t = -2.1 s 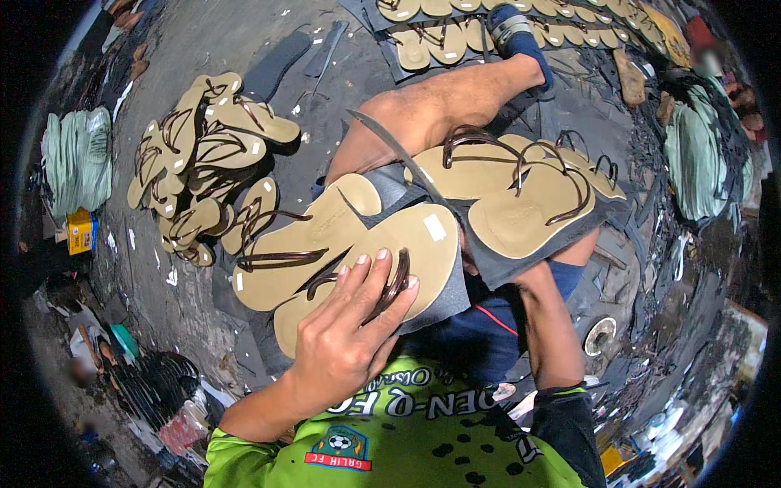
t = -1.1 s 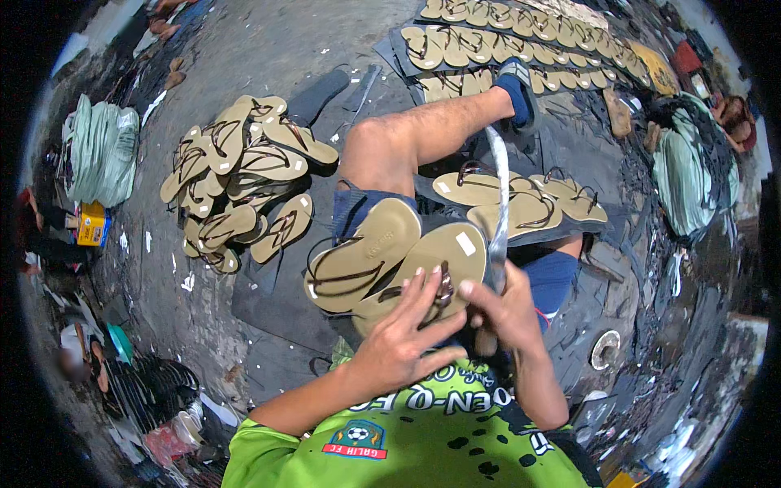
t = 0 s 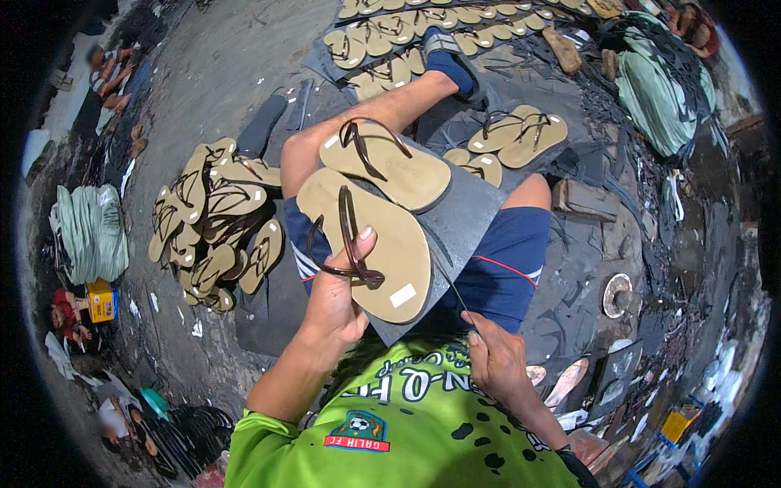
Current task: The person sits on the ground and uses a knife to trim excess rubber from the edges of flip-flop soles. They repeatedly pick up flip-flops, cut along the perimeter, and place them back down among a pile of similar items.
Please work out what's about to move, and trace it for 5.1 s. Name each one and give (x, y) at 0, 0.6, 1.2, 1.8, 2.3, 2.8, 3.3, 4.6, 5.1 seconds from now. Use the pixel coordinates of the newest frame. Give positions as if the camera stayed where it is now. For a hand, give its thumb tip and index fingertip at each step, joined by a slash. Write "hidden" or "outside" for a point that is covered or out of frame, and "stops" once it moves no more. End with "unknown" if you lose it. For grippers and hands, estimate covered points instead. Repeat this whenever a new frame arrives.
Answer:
long-bladed knife: (456, 293) (431, 231) (418, 226) (409, 238) (415, 242) (379, 187) (416, 246) (434, 227) (418, 241)
tan flip-flop with brown straps: (366, 244) (384, 257) (385, 261) (382, 272) (371, 283) (347, 283) (351, 290) (379, 272) (382, 293)
tan flip-flop with brown straps: (388, 165) (411, 183) (418, 193) (422, 208) (407, 211) (490, 212) stops
left hand: (368, 235)/(388, 234) (393, 261)/(405, 256) (396, 271)/(406, 259) (402, 290)/(405, 283) (379, 302)/(383, 287) (366, 330)/(368, 301) (345, 277)/(350, 246) (374, 273)/(373, 234) (368, 218)/(394, 233)
right hand: (470, 338)/(468, 314) (453, 309)/(455, 289) (438, 300)/(432, 274) (416, 293)/(411, 269) (380, 217)/(385, 194) (369, 244)/(369, 265) (440, 311)/(434, 275) (415, 315)/(418, 261) (455, 292)/(451, 258)

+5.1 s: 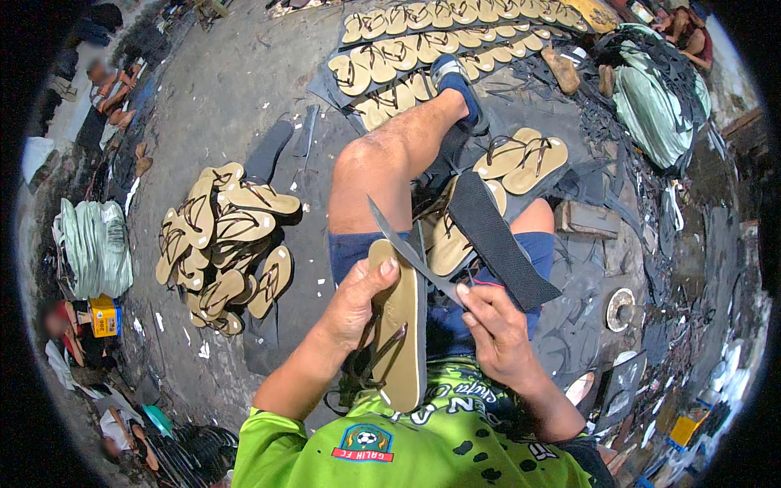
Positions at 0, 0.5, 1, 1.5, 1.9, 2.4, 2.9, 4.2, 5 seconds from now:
long-bladed knife: (430, 273) (418, 264) (412, 258) (417, 243) (526, 214) (438, 276) (421, 270) (396, 196) (418, 334)
tan flip-flop with brown straps: (398, 325) (396, 314) (394, 299) (412, 305) (273, 129) (367, 229) (378, 250) (393, 278) (381, 331)
left hand: (384, 255)/(407, 266) (397, 266)/(414, 271) (402, 265)/(416, 272) (432, 292)/(443, 283) (263, 209)/(278, 192) (370, 237)/(393, 235) (396, 280)/(411, 267) (393, 300)/(414, 301) (357, 258)/(378, 258)
right hand: (465, 320)/(462, 289) (468, 306)/(455, 269) (485, 296)/(453, 249) (471, 257)/(445, 232) (526, 252)/(516, 226) (468, 316)/(475, 287) (456, 315)/(455, 271) (426, 246)/(423, 211) (452, 360)/(448, 332)

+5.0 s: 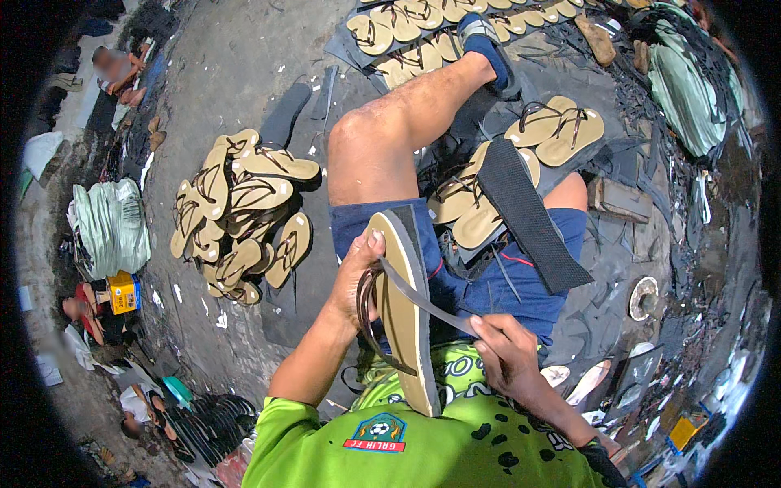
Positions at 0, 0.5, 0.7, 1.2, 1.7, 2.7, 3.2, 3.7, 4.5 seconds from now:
long-bladed knife: (442, 314) (443, 229) (428, 217) (419, 212) (520, 247) (457, 227) (465, 250) (580, 235) (589, 256)
tan flip-flop with brown straps: (403, 311) (423, 289) (424, 290) (441, 294) (334, 151) (406, 203) (406, 222) (227, 210) hidden
tan flip-flop with brown straps: (528, 216) (528, 216) (528, 216) (528, 216) (528, 216) (528, 216) (528, 216) (524, 215) (523, 277)
left hand: (378, 231)/(402, 230) (421, 228)/(433, 220) (429, 244)/(441, 232) (459, 262)/(465, 247) (341, 218)/(345, 197) (415, 229)/(434, 206) (418, 270)/(441, 255) (270, 256)/(303, 225) (508, 267)/(519, 243)
right hand: (476, 343)/(474, 315) (489, 272)/(480, 234) (489, 263)/(476, 225) (488, 242)/(479, 228) (532, 264)/(522, 230) (490, 289)/(499, 244) (499, 303)/(496, 261) (559, 246)/(574, 223) (581, 292)/(583, 288)

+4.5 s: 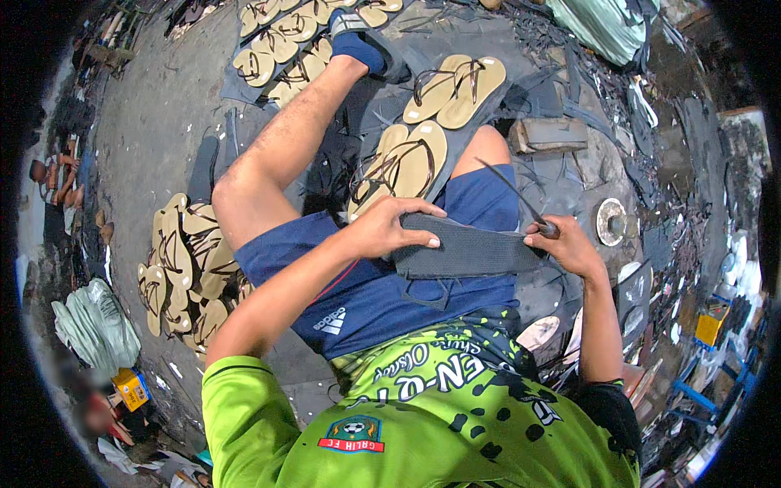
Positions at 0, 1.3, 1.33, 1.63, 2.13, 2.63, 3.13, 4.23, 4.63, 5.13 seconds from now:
long-bladed knife: (525, 204) (606, 192) (607, 196) (393, 302) (403, 158) (415, 157) (450, 178) (409, 281) (406, 289) (347, 265)
tan flip-flop with brown straps: (464, 248) (445, 312) (433, 303) (362, 212) (294, 209) (310, 243) (313, 153) (319, 247) (314, 244) (321, 257)
left hand: (435, 247)/(440, 218) (338, 335)/(346, 324) (322, 324)/(330, 314) (291, 259)/(388, 255) (348, 249)/(351, 208) (358, 279)/(349, 232) (331, 124)/(339, 112) (325, 269)/(345, 250) (316, 262)/(340, 241) (336, 296)/(363, 276)
right hand: (529, 243)/(531, 237) (532, 269)/(550, 243) (530, 259)/(545, 237) (415, 300)/(390, 275) (424, 249)/(418, 214) (412, 230)/(409, 185) (480, 237)/(480, 205) (468, 311)/(457, 288) (466, 316)/(458, 291) (410, 289)/(382, 258)

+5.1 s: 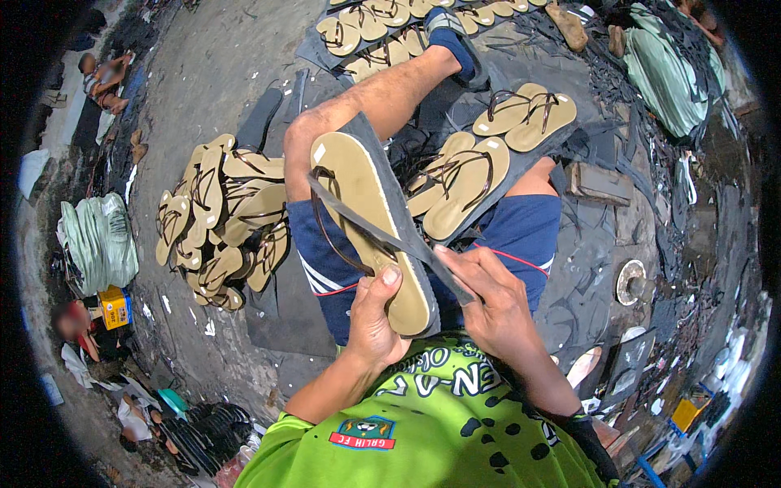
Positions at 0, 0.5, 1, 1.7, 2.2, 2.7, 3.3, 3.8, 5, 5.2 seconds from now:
long-bladed knife: (403, 245) (404, 104) (427, 189) (405, 270) (400, 265) (405, 214) (393, 220) (460, 159) (415, 236) (394, 247)
tan flip-flop with brown straps: (372, 232) (412, 266) (375, 283) (379, 294) (383, 285) (400, 274) (402, 276) (386, 272) (368, 216) (364, 220)
left hand: (386, 271)/(413, 261) (423, 331)/(429, 302) (307, 225)/(334, 209) (342, 220)/(375, 230) (370, 238)/(385, 233) (401, 243)/(413, 236) (406, 244)/(417, 245) (370, 215)/(381, 203) (391, 272)/(405, 247) (378, 286)/(399, 260)
right hand: (454, 286)/(440, 248) (426, 124)/(423, 103) (394, 289)/(403, 257) (457, 307)/(449, 269) (469, 296)/(451, 257) (467, 251)/(443, 215) (464, 258)/(434, 208) (480, 175)/(457, 166) (464, 292)/(453, 251) (446, 292)/(431, 252)

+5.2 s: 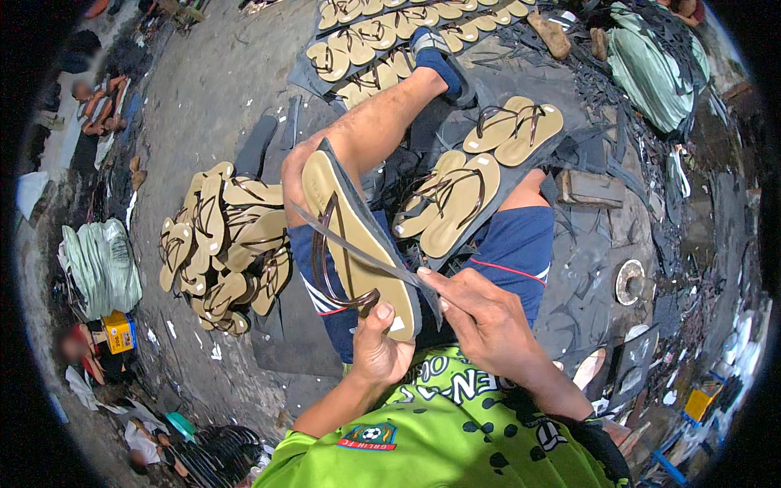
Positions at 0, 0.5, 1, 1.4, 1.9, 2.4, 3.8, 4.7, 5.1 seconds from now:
long-bladed knife: (390, 268) (422, 292) (369, 177) (408, 142) (401, 255) (416, 256) (370, 223) (451, 246) (447, 199)
tan flip-flop with brown straps: (361, 244) (376, 259) (374, 255) (390, 263) (358, 317) (370, 299) (387, 295) (393, 228) (414, 263)
left hand: (378, 306)/(397, 280) (381, 322)/(403, 314) (389, 320)/(404, 309) (434, 345)/(426, 328) (333, 264)/(361, 266) (359, 244)/(385, 258) (411, 272)/(419, 272) (417, 239)/(439, 229) (447, 299)/(448, 269)
right hand: (443, 307)/(426, 271) (469, 321)/(452, 292) (405, 218)/(395, 175) (396, 220)/(409, 214) (438, 293)/(433, 258) (462, 282)/(443, 244) (442, 230)/(406, 205) (483, 301)/(490, 262) (482, 254)/(480, 215)

